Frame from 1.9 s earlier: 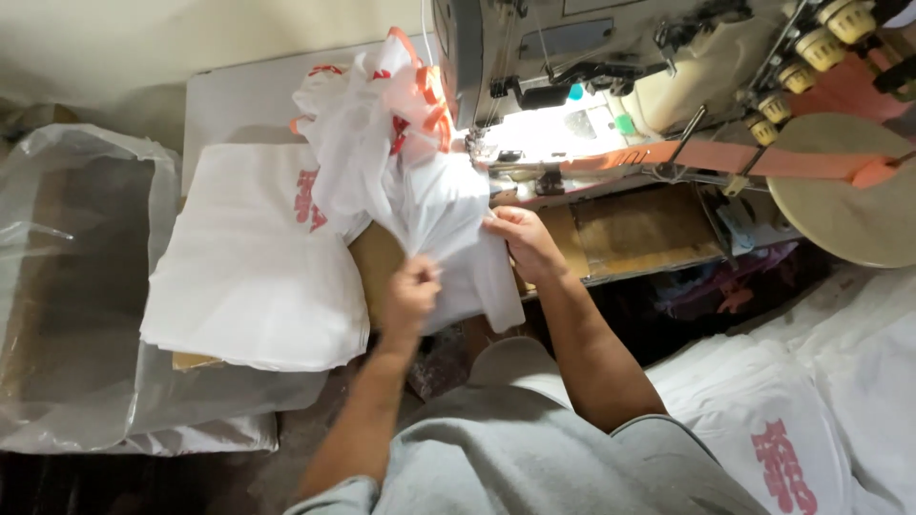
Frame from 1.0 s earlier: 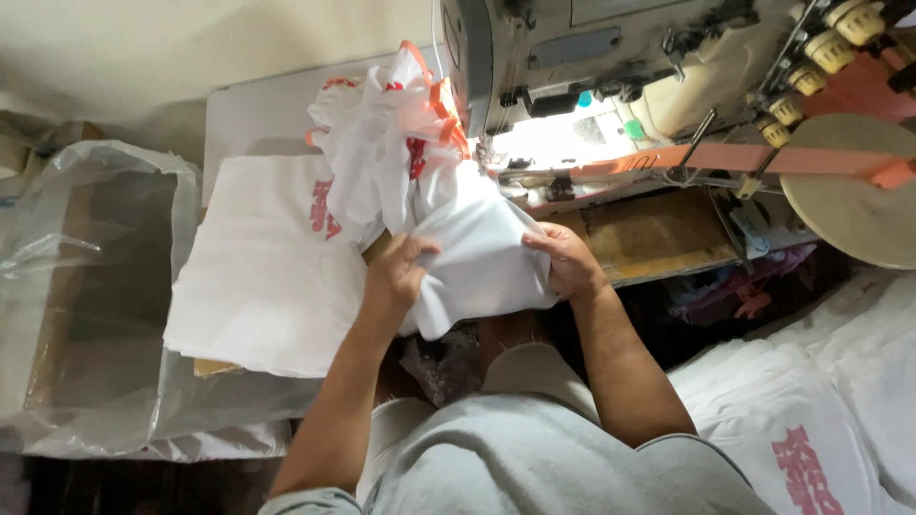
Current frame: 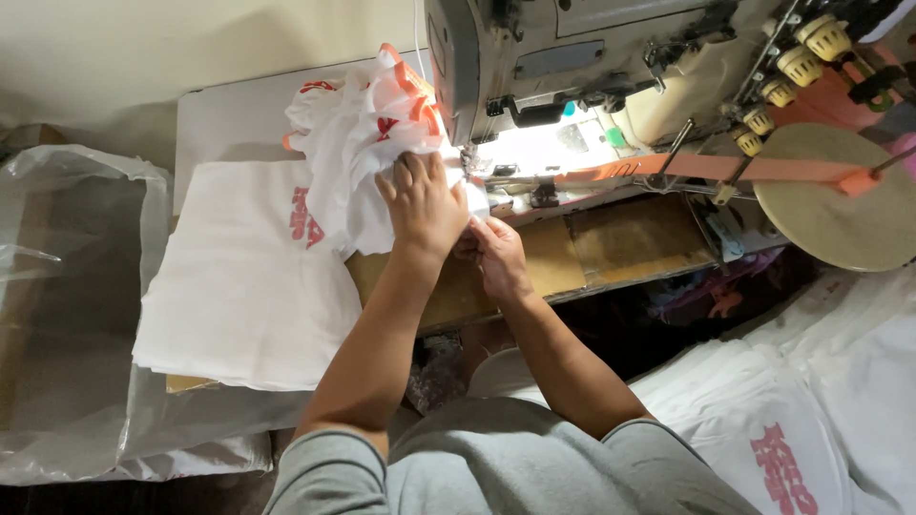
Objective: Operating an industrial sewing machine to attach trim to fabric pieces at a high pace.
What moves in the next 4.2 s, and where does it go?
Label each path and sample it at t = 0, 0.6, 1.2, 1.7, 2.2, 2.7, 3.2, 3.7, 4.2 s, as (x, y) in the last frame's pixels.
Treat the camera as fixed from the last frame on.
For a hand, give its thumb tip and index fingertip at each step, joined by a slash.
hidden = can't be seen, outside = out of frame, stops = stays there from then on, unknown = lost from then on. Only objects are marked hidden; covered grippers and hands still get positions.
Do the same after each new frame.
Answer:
white printed fabric piece: (401, 179) (362, 175) stops
white printed fabric piece: (246, 275) (234, 279) (220, 291) (352, 446) (372, 293) (379, 288) (422, 279) (452, 262) (456, 257)
left hand: (456, 188)/(433, 157) (315, 320)/(308, 311) (283, 343)/(262, 305) (305, 354)/(294, 356) (449, 232)/(457, 197) (465, 213)/(461, 184) (454, 181)/(448, 152) (429, 330)/(433, 317) (425, 301)/(443, 288)
right hand: (470, 217)/(465, 227) (464, 251)/(465, 261) (284, 318)/(264, 312) (472, 318)/(463, 315) (480, 240)/(481, 242) (470, 231)/(466, 230) (482, 229)/(484, 231) (500, 259)/(487, 244) (506, 240)/(508, 243)

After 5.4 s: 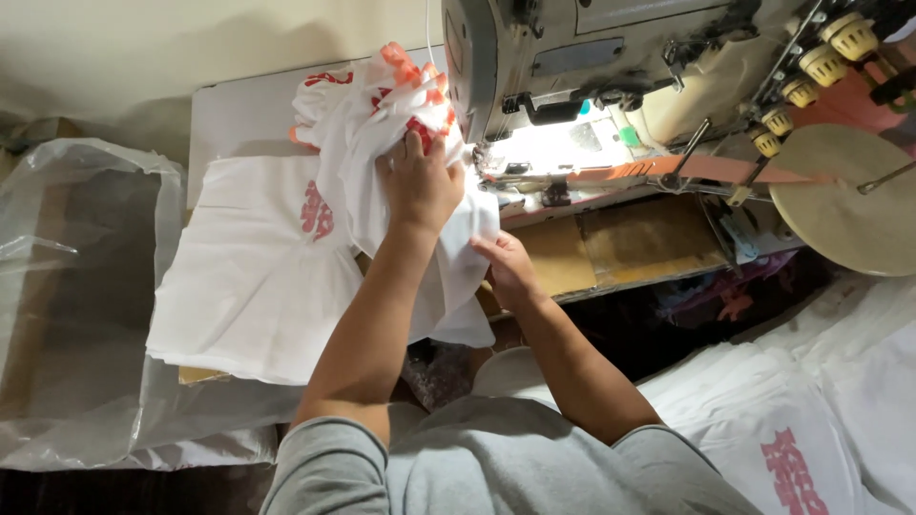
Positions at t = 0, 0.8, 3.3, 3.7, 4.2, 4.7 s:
white printed fabric piece: (429, 229) (421, 214) hidden hidden hidden (402, 215)
large orange trim roll: hidden hidden (870, 78) (874, 79) outside outside
left hand: (450, 162)/(440, 141) (490, 225)/(493, 198) unknown
right hand: (469, 238)/(466, 236) (478, 237)/(472, 242) outside (905, 64)/(915, 81) outside outside

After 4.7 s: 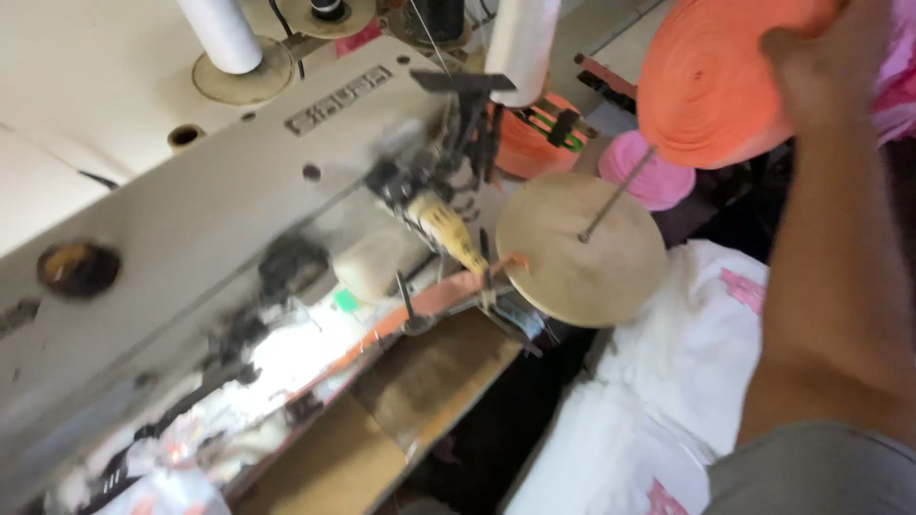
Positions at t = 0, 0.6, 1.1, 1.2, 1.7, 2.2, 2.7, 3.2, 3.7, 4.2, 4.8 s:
large orange trim roll: (730, 74) (683, 239) (653, 261) (668, 186) (644, 97) (646, 121) (620, 188) (591, 234) stops
right hand: (777, 38)/(816, 6) (892, 254)/(900, 159) (786, 253)/(768, 205) (840, 176)/(816, 150) (803, 57)/(744, 97) (791, 90)/(751, 119) (712, 180)/(695, 150) (637, 334)/(651, 332) (562, 360)/(577, 376) (516, 314)/(502, 306) (504, 271)/(482, 250)

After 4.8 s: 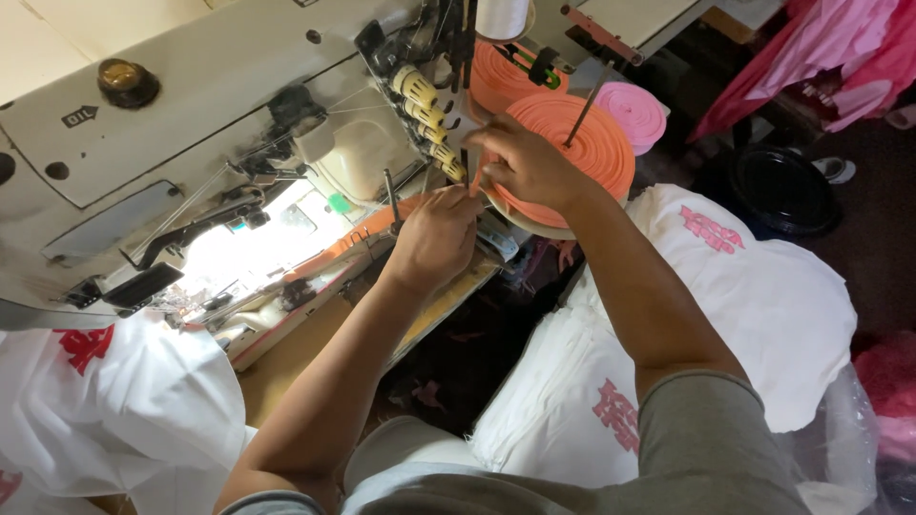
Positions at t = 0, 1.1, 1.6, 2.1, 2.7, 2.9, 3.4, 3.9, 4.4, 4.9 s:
small dark thread snips: hidden hidden hidden hidden hidden hidden hidden hidden (471, 265) (407, 274)
short orange trim scrap: hidden hidden hidden hidden hidden hidden (357, 333) (350, 355) (350, 354) (350, 347)
left hand: (472, 212)/(481, 208) (429, 258)/(422, 246) (363, 219)/(361, 206) (374, 289)/(370, 288) (404, 253)/(409, 238) (392, 262)/(397, 252) (381, 275)/(390, 267) (381, 276)/(394, 268) (381, 272)/(395, 256) (387, 277)/(402, 253)
right hand: (486, 165)/(468, 144) (474, 176)/(461, 176) (394, 173)/(399, 181) (386, 256)/(379, 242) (391, 329)/(392, 327) (464, 260)/(471, 254) (482, 242)/(487, 234) (480, 246)/(485, 241) (478, 272)/(468, 247) (412, 280)/(394, 270)

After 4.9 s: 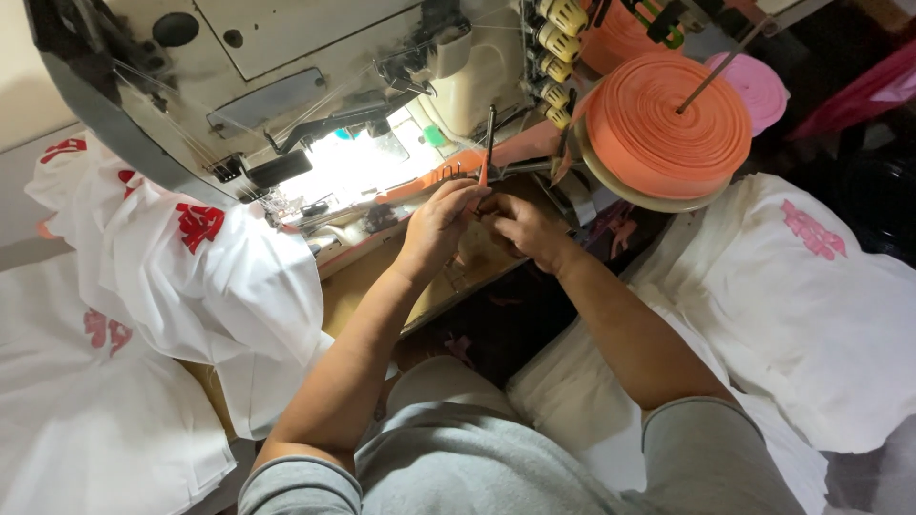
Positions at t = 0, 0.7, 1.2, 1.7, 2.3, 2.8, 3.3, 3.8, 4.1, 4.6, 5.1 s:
leftover orange trim strip: (429, 180) (429, 180) (449, 167) (365, 222) hidden hidden hidden hidden hidden hidden hidden
small dark thread snips: (487, 215) (508, 185) hidden hidden hidden hidden hidden hidden hidden hidden hidden
metal tweezers: hidden hidden hidden hidden hidden hidden hidden (545, 189) (547, 184) (527, 217) (492, 218)
short orange trim scrap: (457, 257) (443, 279) (433, 294) stops
left hand: (468, 213)/(489, 191) (458, 219)/(482, 200) (440, 203)/(444, 172) (405, 266)/(411, 246) (388, 245)/(380, 200) (415, 252)/(381, 202) (410, 252)/(378, 202) (408, 253)/(378, 203) (410, 253)/(379, 203) stops
right hand: (490, 221)/(474, 209) (526, 202)/(508, 186) (490, 185)/(485, 192) (449, 180)/(453, 174) (396, 206)/(403, 208) (545, 206)/(552, 202) (573, 180)/(583, 180) (539, 217)/(551, 211) (541, 213)/(550, 205) (539, 227)/(543, 219) (507, 238)/(511, 231)

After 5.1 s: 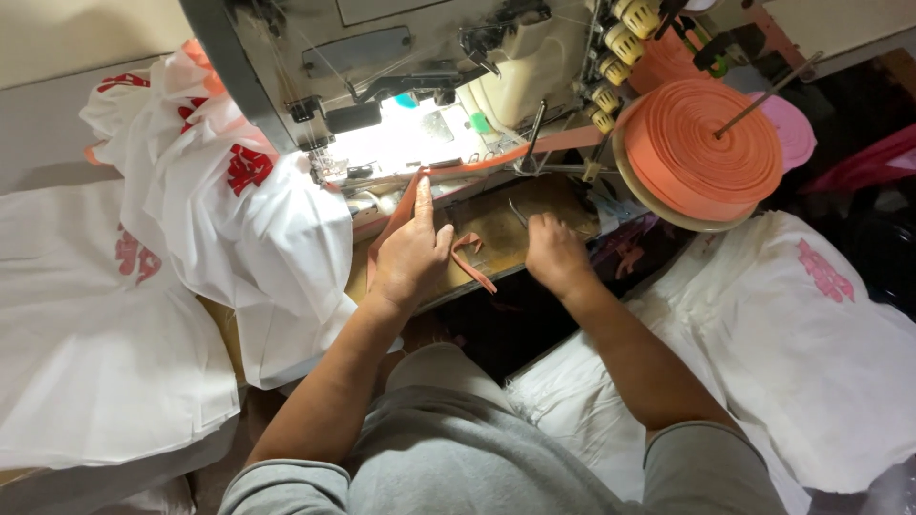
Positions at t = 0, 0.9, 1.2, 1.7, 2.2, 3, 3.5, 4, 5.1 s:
metal tweezers: (521, 216) (452, 187) (450, 187) (449, 186) (450, 186) (448, 187) (439, 188) (395, 195) (395, 197)
left hand: (452, 231)/(426, 178) (445, 235)/(423, 184) (453, 231)/(426, 181) (457, 230)/(427, 180) (456, 230)/(427, 180) (458, 246)/(439, 194) (461, 241)/(446, 198) (455, 252)/(444, 216) (411, 243)/(410, 238)
right hand: (533, 238)/(537, 232) (457, 203)/(444, 185) (462, 202)/(448, 185) (462, 199)/(448, 185) (466, 203)/(452, 188) (471, 199)/(455, 184) (463, 205)/(448, 186) (433, 215)/(413, 198) (423, 213)/(412, 197)

